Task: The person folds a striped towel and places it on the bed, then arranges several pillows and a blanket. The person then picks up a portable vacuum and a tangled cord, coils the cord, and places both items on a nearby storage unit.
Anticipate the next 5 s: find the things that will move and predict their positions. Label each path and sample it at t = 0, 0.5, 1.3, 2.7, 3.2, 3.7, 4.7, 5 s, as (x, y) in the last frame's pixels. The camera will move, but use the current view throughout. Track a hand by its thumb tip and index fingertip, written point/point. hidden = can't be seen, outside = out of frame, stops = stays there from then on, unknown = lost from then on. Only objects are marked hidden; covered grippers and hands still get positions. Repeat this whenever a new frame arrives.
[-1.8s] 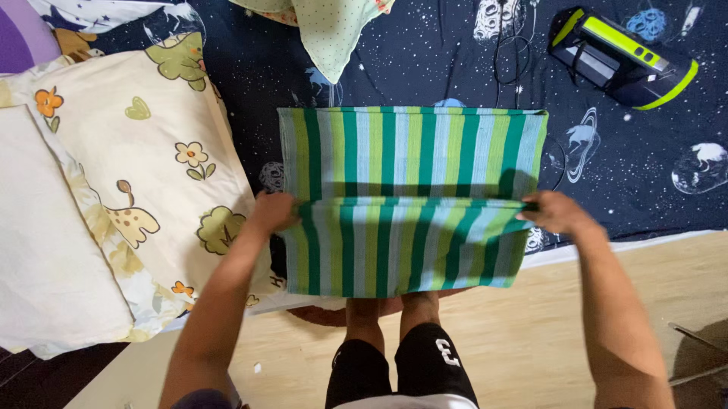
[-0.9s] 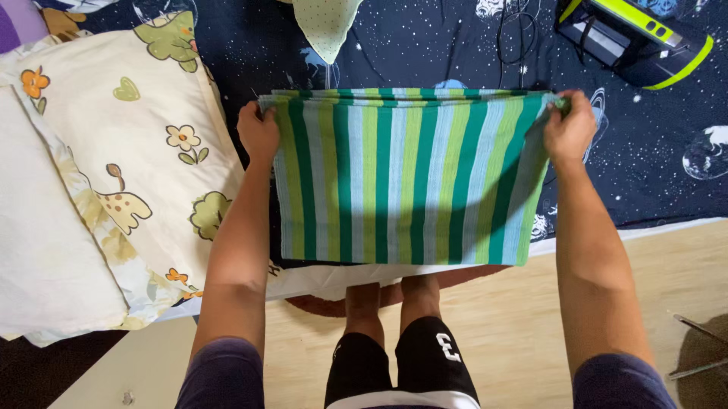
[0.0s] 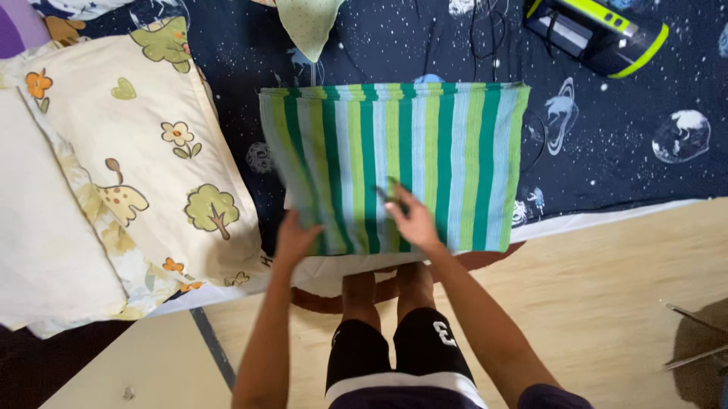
green and blue striped towel: (396, 168) (472, 176) (485, 170) (237, 400) outside (99, 317) outside outside
left hand: (322, 227)/(310, 206) (521, 291)/(526, 249) (431, 262)/(429, 252) outside outside (121, 405)/(112, 398) outside outside
right hand: (388, 206)/(397, 184) (510, 212)/(513, 202) (532, 231)/(549, 227) (268, 354)/(258, 335) outside (192, 350)/(187, 337) outside (110, 374)/(45, 383)

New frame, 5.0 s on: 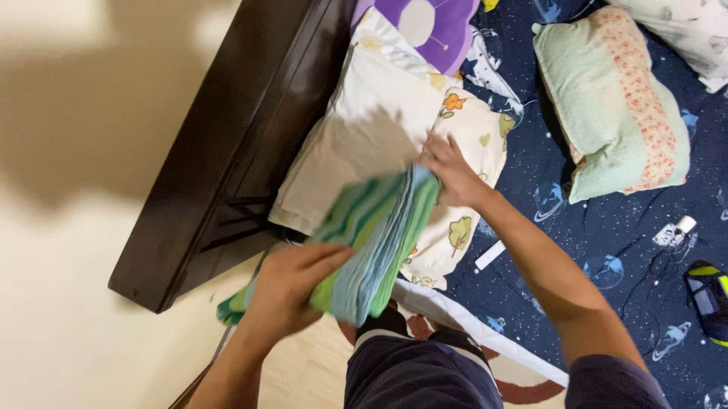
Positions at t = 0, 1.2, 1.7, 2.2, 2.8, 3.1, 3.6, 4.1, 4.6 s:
green and blue striped towel: (358, 244) (363, 138) (349, 131) stops
cream giraffe-print pillow: (461, 182) (461, 182) (461, 182) (455, 182) (457, 212) (462, 208) (460, 207) (461, 203) (436, 225)
small white remote control: (490, 256) (490, 256) (490, 256) (490, 256) (490, 256) (490, 256) (490, 256) (502, 234) (451, 257)
left hand: (334, 291)/(348, 252) (337, 210)/(332, 221) (349, 226)/(332, 215) (378, 237)/(365, 209) (418, 256)/(390, 240) (432, 250)/(398, 239) (438, 246)/(426, 243) (427, 250)/(416, 233) (442, 290)/(435, 275)
right hand: (432, 197)/(411, 161) (411, 144)/(439, 132) (412, 205)/(448, 193) (434, 232)/(436, 228) (441, 262)/(440, 260) (467, 251)/(489, 238) (493, 237)/(487, 236) (488, 246)/(522, 238) (447, 285)/(464, 256)

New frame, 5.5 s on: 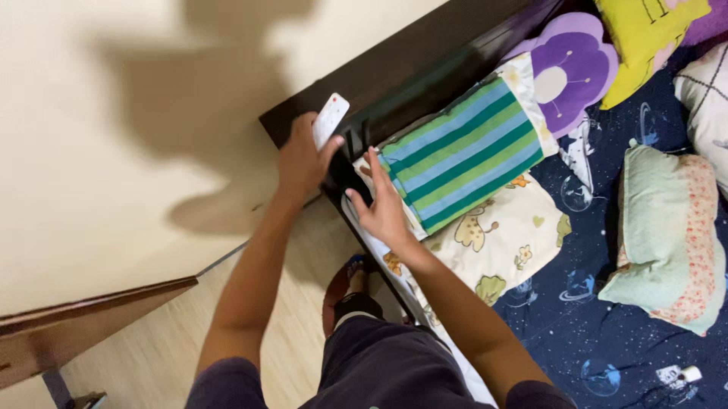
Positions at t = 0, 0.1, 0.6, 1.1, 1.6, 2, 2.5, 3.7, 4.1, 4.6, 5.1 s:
cream giraffe-print pillow: (495, 241) (495, 241) (495, 241) (495, 241) (503, 222) (481, 218) (491, 229) (543, 234) (640, 206) (697, 163) (695, 101)
small white remote control: (329, 119) (325, 113) (318, 113) (320, 108) (290, 70) hidden hidden hidden hidden hidden hidden
mint pillow with floral stripe: (669, 236) (669, 236) (669, 236) (669, 236) (669, 236) (669, 236) (669, 236) (680, 203) outside (686, 268) (686, 268)
left hand: (338, 139)/(314, 118) (331, 130)/(312, 104) (319, 128)/(308, 112) (326, 132)/(318, 117) (451, 252)/(454, 232) (471, 269)/(463, 239) (495, 249)/(464, 222) (601, 227)/(591, 230) (701, 223)/(690, 213) outside (712, 82)/(698, 67)
right hand: (349, 195)/(375, 148) (348, 188)/(371, 141) (351, 199)/(371, 155) (378, 217)/(400, 178) (453, 267)/(471, 244) (482, 286)/(493, 269) (507, 282)/(508, 273) outside outside outside (719, 185)/(722, 184)

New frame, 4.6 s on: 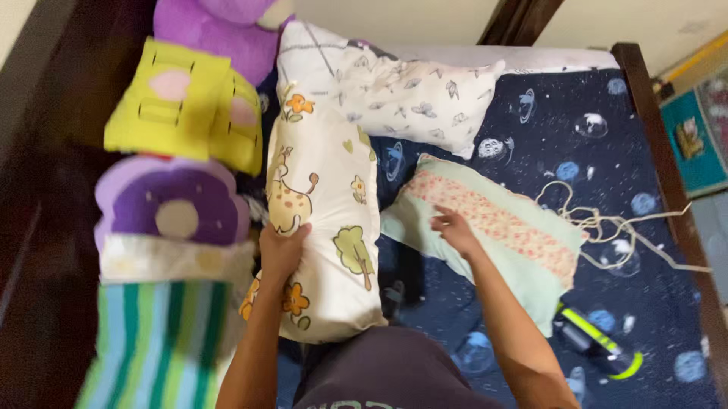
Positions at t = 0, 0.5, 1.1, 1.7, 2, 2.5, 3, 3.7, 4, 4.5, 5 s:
cream giraffe-print pillow: (324, 216) (283, 144) (290, 144) (280, 114) stops
white butterfly-print pillow: (398, 93) (398, 93) (398, 93) (395, 89) (380, 86) (385, 52) (383, 37) (387, 46) stops
yellow I-heart-U cushion: (168, 100) (168, 100) (168, 100) (168, 100) (168, 100) (168, 100) (168, 100) (168, 100) (168, 100) (166, 64) (159, 73)
left hand: (307, 222)/(299, 213) (258, 166)/(244, 160) (279, 185)/(249, 162) (318, 143)/(287, 123) (355, 130)/(336, 102) (343, 75)/(329, 47) (311, 60)/(318, 32) (325, 83)/(318, 58) (307, 86)/(298, 71) (186, 99)/(162, 75) (190, 111)/(175, 89)
right hand: (433, 221)/(434, 206) (363, 192)/(369, 182) (376, 172)/(380, 169) (440, 119)/(482, 112) (444, 82)/(451, 83) (451, 65)/(461, 66) (454, 52)/(462, 34) (450, 59)/(460, 46) (443, 65)/(459, 59) (307, 138)/(316, 115) (313, 144)/(322, 129)

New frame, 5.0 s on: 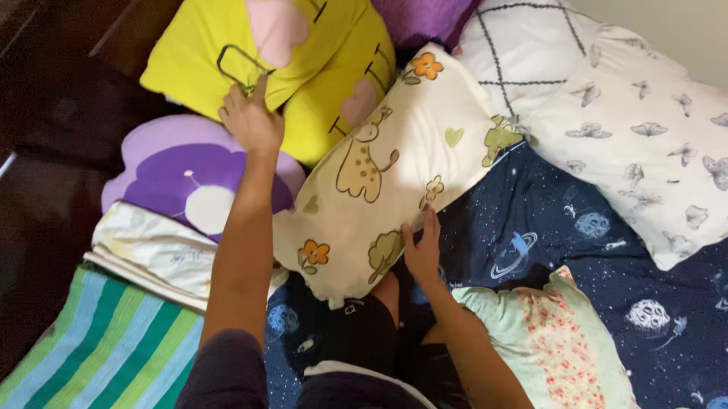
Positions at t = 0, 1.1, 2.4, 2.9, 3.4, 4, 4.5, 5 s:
cream giraffe-print pillow: (387, 176) (387, 176) (387, 176) (387, 176) (442, 199) (406, 146) (399, 130) (405, 143)
yellow I-heart-U cushion: (250, 48) (395, 154) (260, 62) (254, 65) stops
yellow I-heart-U cushion: (341, 97) (326, 78) (357, 94) (336, 102) stops
left hand: (270, 114)/(264, 78) (373, 158)/(343, 118) (267, 131)/(224, 114) (307, 153)/(258, 145) (434, 252)/(399, 217) (387, 204)/(369, 164) (392, 211)/(371, 167) (391, 211)/(370, 167)
right hand: (403, 229)/(428, 209) (439, 227)/(433, 211) (298, 159)/(292, 122) (419, 190)/(437, 180) (462, 231)/(458, 221) (418, 162)/(463, 151) (386, 95)/(414, 59) (414, 138)/(433, 109)

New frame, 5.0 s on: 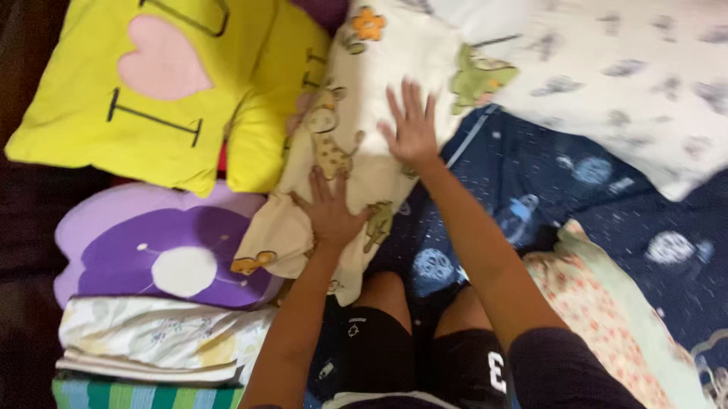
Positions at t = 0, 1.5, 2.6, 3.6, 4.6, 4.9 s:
cream giraffe-print pillow: (364, 142) (380, 258) (380, 258) hidden hidden hidden
mint pillow with floral stripe: (609, 324) (495, 344) (473, 347) (361, 239) (329, 161) (323, 170)
left hand: (377, 209)/(341, 169) (376, 276)/(367, 275) (372, 306)/(361, 283) (297, 338)/(274, 314) (305, 249)/(275, 248) (316, 266)/(248, 279)
right hand: (379, 125)/(392, 87) (536, 340)/(546, 331) (599, 338)/(609, 336) (628, 88)/(635, 90) (396, 143)/(441, 111) (391, 138)/(435, 116)

